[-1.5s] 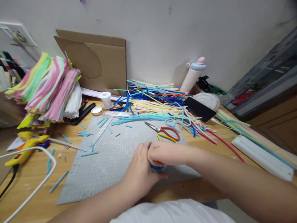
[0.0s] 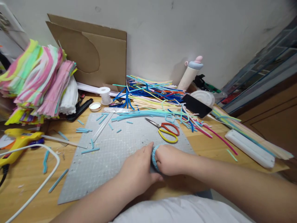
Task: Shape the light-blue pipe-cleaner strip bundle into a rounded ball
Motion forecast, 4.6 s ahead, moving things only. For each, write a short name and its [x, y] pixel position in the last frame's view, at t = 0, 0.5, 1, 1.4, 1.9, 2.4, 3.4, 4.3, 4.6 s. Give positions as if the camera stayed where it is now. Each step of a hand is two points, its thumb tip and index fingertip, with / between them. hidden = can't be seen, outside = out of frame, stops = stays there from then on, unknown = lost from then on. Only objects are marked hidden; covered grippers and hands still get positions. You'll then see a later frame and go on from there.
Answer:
light-blue pipe-cleaner ball: [154, 159] [157, 161] [152, 163] [153, 147] [150, 145] [147, 149] [151, 145] [150, 140] [150, 146]
left hand: [160, 178]/[155, 143] [159, 169]/[150, 138] [159, 169]/[160, 149] [157, 158]/[150, 146] [146, 149]/[144, 132] [141, 142]/[142, 145] [143, 145]/[150, 139] [141, 141]/[144, 135] [143, 142]/[146, 139]
right hand: [158, 165]/[160, 168] [155, 160]/[154, 160] [160, 165]/[161, 169] [156, 143]/[149, 129] [152, 139]/[149, 136] [149, 142]/[149, 144] [153, 147]/[146, 134] [152, 141]/[147, 131] [152, 140]/[148, 136]

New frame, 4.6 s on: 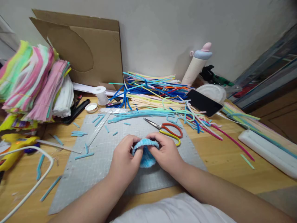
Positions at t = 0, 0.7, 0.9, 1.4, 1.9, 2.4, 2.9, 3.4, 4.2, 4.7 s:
light-blue pipe-cleaner ball: [146, 153] [147, 155] [146, 155] [145, 153] [148, 152] [150, 153] [147, 153] [145, 153] [149, 159] [150, 144]
left hand: [139, 148]/[143, 145] [143, 146]/[142, 148] [141, 144]/[140, 146] [139, 146]/[139, 142] [158, 168]/[150, 137] [159, 160]/[156, 136] [153, 157]/[162, 144] [150, 155]/[149, 139] [141, 144]/[141, 130] [149, 146]/[146, 149]
right hand: [150, 145]/[145, 141] [150, 144]/[145, 142] [148, 144]/[144, 139] [150, 148]/[146, 137] [151, 140]/[147, 134] [157, 129]/[146, 130] [159, 130]/[153, 129] [147, 149]/[150, 144] [150, 147]/[139, 141] [148, 142]/[144, 131]

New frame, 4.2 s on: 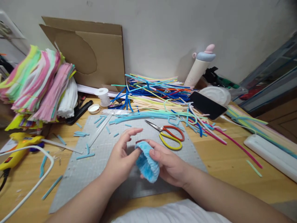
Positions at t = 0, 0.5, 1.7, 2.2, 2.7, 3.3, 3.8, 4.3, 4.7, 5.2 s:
light-blue pipe-cleaner ball: [148, 162] [149, 146] [149, 147] [151, 152] [151, 152] [154, 145] [152, 148] [150, 145] [146, 144] [149, 147]
left hand: [140, 147]/[140, 133] [149, 148]/[146, 152] [156, 151]/[152, 156] [156, 151]/[152, 155] [160, 156]/[152, 158] [154, 154]/[152, 159] [154, 150]/[151, 154] [156, 153]/[150, 155] [157, 156]/[152, 158] [154, 150]/[148, 152]
right hand: [149, 150]/[138, 144] [147, 145]/[144, 133] [149, 140]/[144, 135] [151, 140]/[146, 140] [152, 138]/[144, 137] [149, 141]/[152, 133] [151, 142]/[150, 135] [152, 142]/[147, 134] [153, 141]/[144, 138] [153, 142]/[146, 137]

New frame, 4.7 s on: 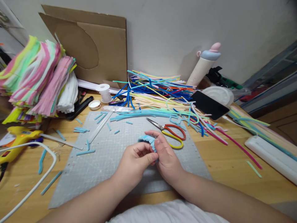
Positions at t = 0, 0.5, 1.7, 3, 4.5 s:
light-blue pipe-cleaner ball: [149, 142] [152, 145] [155, 144] [151, 149] [154, 144]
left hand: [160, 154]/[154, 156] [157, 148]/[151, 150] [158, 148]/[151, 153] stops
right hand: [156, 138]/[146, 136] [157, 140]/[148, 134] [154, 140]/[153, 133] [151, 142]/[146, 136] [153, 138]/[150, 131]

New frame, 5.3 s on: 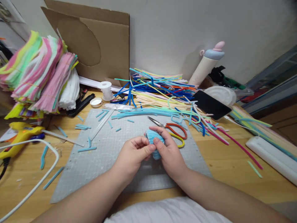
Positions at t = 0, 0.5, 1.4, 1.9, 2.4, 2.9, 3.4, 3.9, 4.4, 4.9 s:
left hand: [159, 145]/[150, 150] [157, 143]/[152, 146] [161, 147]/[154, 149] [159, 146]/[150, 149] [159, 145]/[150, 146] [158, 147]/[152, 146] [162, 152]/[154, 155] [158, 145]/[149, 149] [162, 148]/[154, 149] [159, 146]/[152, 146]
right hand: [153, 138]/[151, 130] [156, 140]/[151, 129] [155, 138]/[150, 131] [154, 139]/[148, 129] [156, 139]/[152, 128] [157, 143]/[152, 129] [158, 147]/[148, 132] unknown

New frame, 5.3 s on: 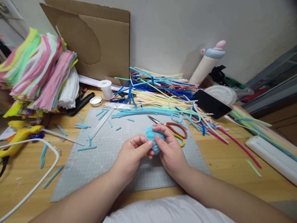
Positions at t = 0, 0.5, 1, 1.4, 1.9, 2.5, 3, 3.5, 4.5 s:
light-blue pipe-cleaner ball: [155, 139] [154, 142] [153, 142] [153, 143] [154, 147] [154, 139] [151, 140] [154, 140] [153, 142]
left hand: [158, 142]/[151, 147] [156, 142]/[154, 143] [150, 139]/[151, 144] [149, 137]/[151, 141] [152, 138]/[149, 141] [156, 143]/[152, 144] [160, 147]/[158, 145] [157, 142]/[156, 144] [158, 145]/[159, 144]

